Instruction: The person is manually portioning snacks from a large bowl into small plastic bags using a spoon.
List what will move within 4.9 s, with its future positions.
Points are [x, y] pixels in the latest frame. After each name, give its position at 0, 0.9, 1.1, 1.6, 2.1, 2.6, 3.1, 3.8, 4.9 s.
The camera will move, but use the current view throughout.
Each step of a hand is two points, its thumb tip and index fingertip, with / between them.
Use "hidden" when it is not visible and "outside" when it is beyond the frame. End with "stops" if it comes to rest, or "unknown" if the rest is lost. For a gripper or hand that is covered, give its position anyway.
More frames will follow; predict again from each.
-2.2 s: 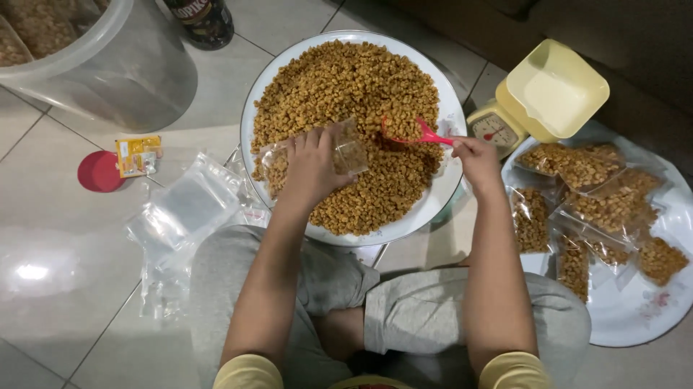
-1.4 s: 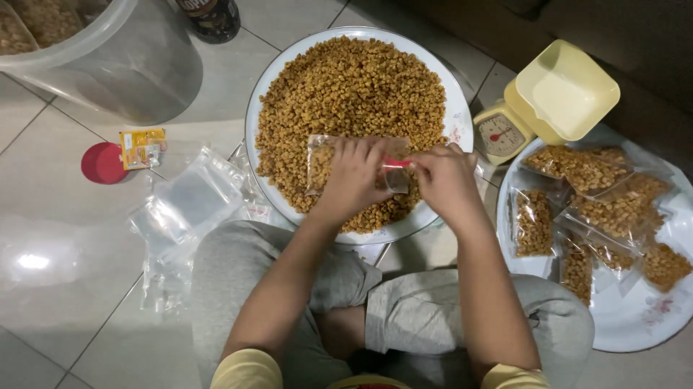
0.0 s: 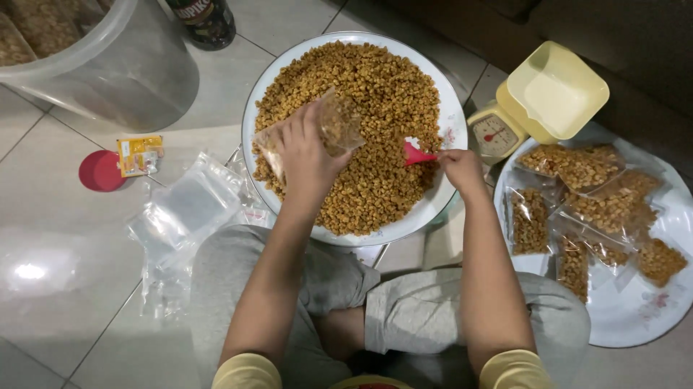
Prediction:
red plastic spoon: [422, 157] [420, 116] [428, 131] [436, 159] stops
clear plastic bag filled with snacks: [310, 134] [329, 151] [356, 132] [365, 152] [389, 148] [376, 167] [378, 172] [381, 175] [382, 181]
left hand: [352, 151]/[317, 101] [369, 167]/[342, 115] [372, 164]/[332, 107] [376, 175]/[360, 126] [368, 147]/[383, 119] [359, 136]/[373, 122] [370, 142]/[371, 139] [380, 148]/[380, 145] [386, 160]/[383, 150]
right hand: [444, 157]/[437, 153] [455, 147]/[453, 140] [463, 144]/[458, 140] [423, 137]/[422, 114] [414, 143]/[403, 123] [398, 146]/[398, 129] [399, 145]/[402, 140] [395, 150]/[398, 150] [391, 159]/[395, 149]

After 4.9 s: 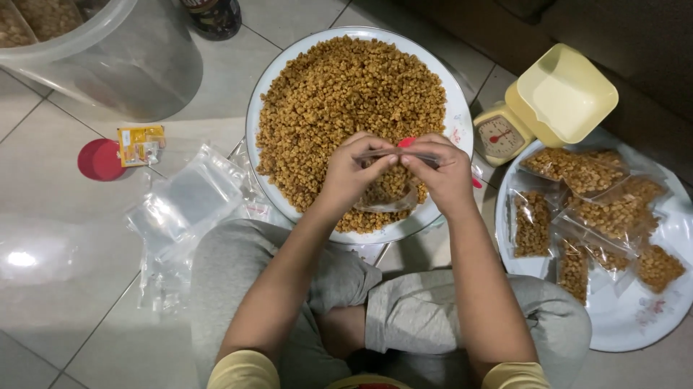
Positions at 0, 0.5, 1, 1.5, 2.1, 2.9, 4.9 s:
clear plastic bag filled with snacks: [389, 180] [395, 171] [422, 148] [598, 120] [575, 105] [637, 140] hidden
left hand: [395, 160]/[392, 149] [384, 158]/[383, 151] [377, 141]/[365, 105] [344, 127]/[346, 109] [334, 122]/[328, 101] [336, 125]/[331, 107] [103, 203]/[97, 191]
right hand: [400, 159]/[404, 149] [409, 155]/[412, 143] [472, 129]/[476, 132] [631, 154]/[623, 151] [680, 198]/[655, 183] [652, 184]/[647, 186] unknown

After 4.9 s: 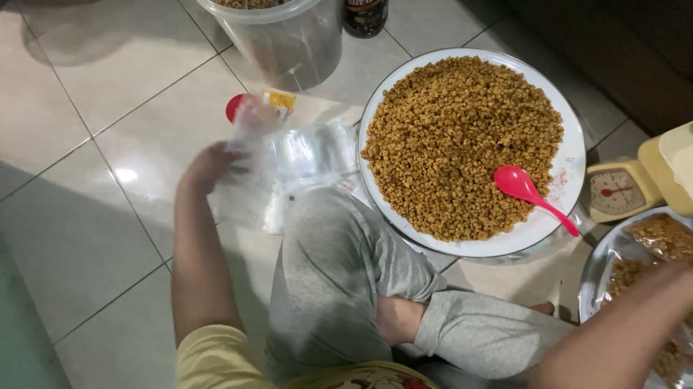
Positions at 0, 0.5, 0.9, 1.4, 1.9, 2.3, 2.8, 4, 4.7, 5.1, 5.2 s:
clear plastic zip bag: [251, 146] [290, 145] [293, 144] [445, 162] [528, 142] [540, 142] [501, 138] [472, 136] [455, 137] stops
left hand: [246, 154]/[240, 144] [260, 152]/[255, 142] [248, 146]/[262, 146] [402, 138]/[417, 133] [516, 175]/[510, 151] [486, 164]/[491, 161] [484, 171]/[485, 149] [439, 125]/[453, 112] [468, 162]/[478, 127] [455, 151]/[460, 124] [450, 149]/[458, 129]

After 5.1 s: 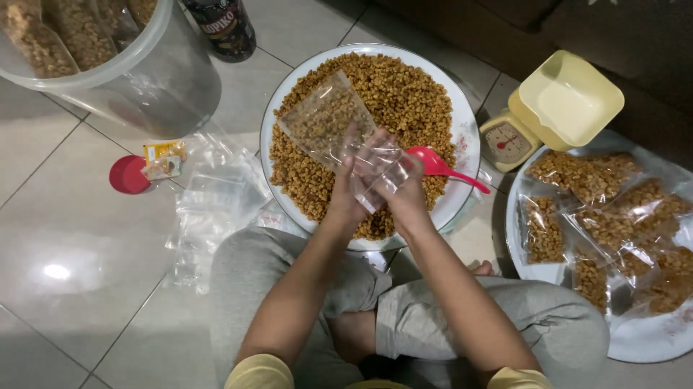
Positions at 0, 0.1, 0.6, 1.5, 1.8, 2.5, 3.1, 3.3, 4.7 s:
red plastic spoon: [440, 166] [440, 166] [440, 166] [440, 166] [440, 166] [440, 166] [448, 159] [467, 172] [396, 160]
clear plastic zip bag: [344, 137] [345, 142] [353, 145] [322, 131] [332, 127] [317, 140] [306, 137] [307, 137] [331, 140]
left hand: [348, 157]/[352, 126] [345, 156]/[352, 130] [367, 158]/[366, 143] [339, 141]/[352, 133] [341, 144]/[358, 129] [324, 141]/[337, 137] [295, 134]/[306, 134] [295, 134]/[305, 135] [345, 142]/[343, 140]
right hand: [365, 174]/[401, 152] [369, 174]/[428, 142] [386, 173]/[419, 132] [366, 190]/[349, 178] [366, 203]/[350, 174] [382, 188]/[363, 174] [490, 173]/[481, 171] [496, 173]/[490, 177] [421, 168]/[421, 163]

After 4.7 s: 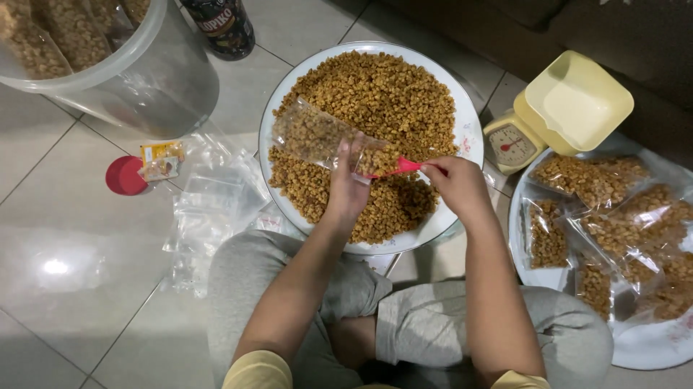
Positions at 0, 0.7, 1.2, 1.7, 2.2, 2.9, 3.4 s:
red plastic spoon: [396, 163] [403, 146] [409, 184] [400, 195] [421, 189] [418, 187] [484, 146]
clear plastic zip bag: [330, 140] [390, 144] [386, 185] [404, 188] [408, 186] [416, 187] [362, 157]
left hand: [344, 143]/[343, 141] [392, 156]/[421, 177] [409, 226]/[416, 156] [420, 219]/[414, 154] [423, 227]/[412, 154] [424, 228]/[415, 152] [388, 184]/[367, 127]
right hand: [422, 170]/[422, 165] [434, 159]/[439, 145] [429, 192]/[429, 175] [425, 193]/[409, 191] [461, 186]/[431, 190] [467, 178]/[443, 174] [548, 146]/[541, 132]

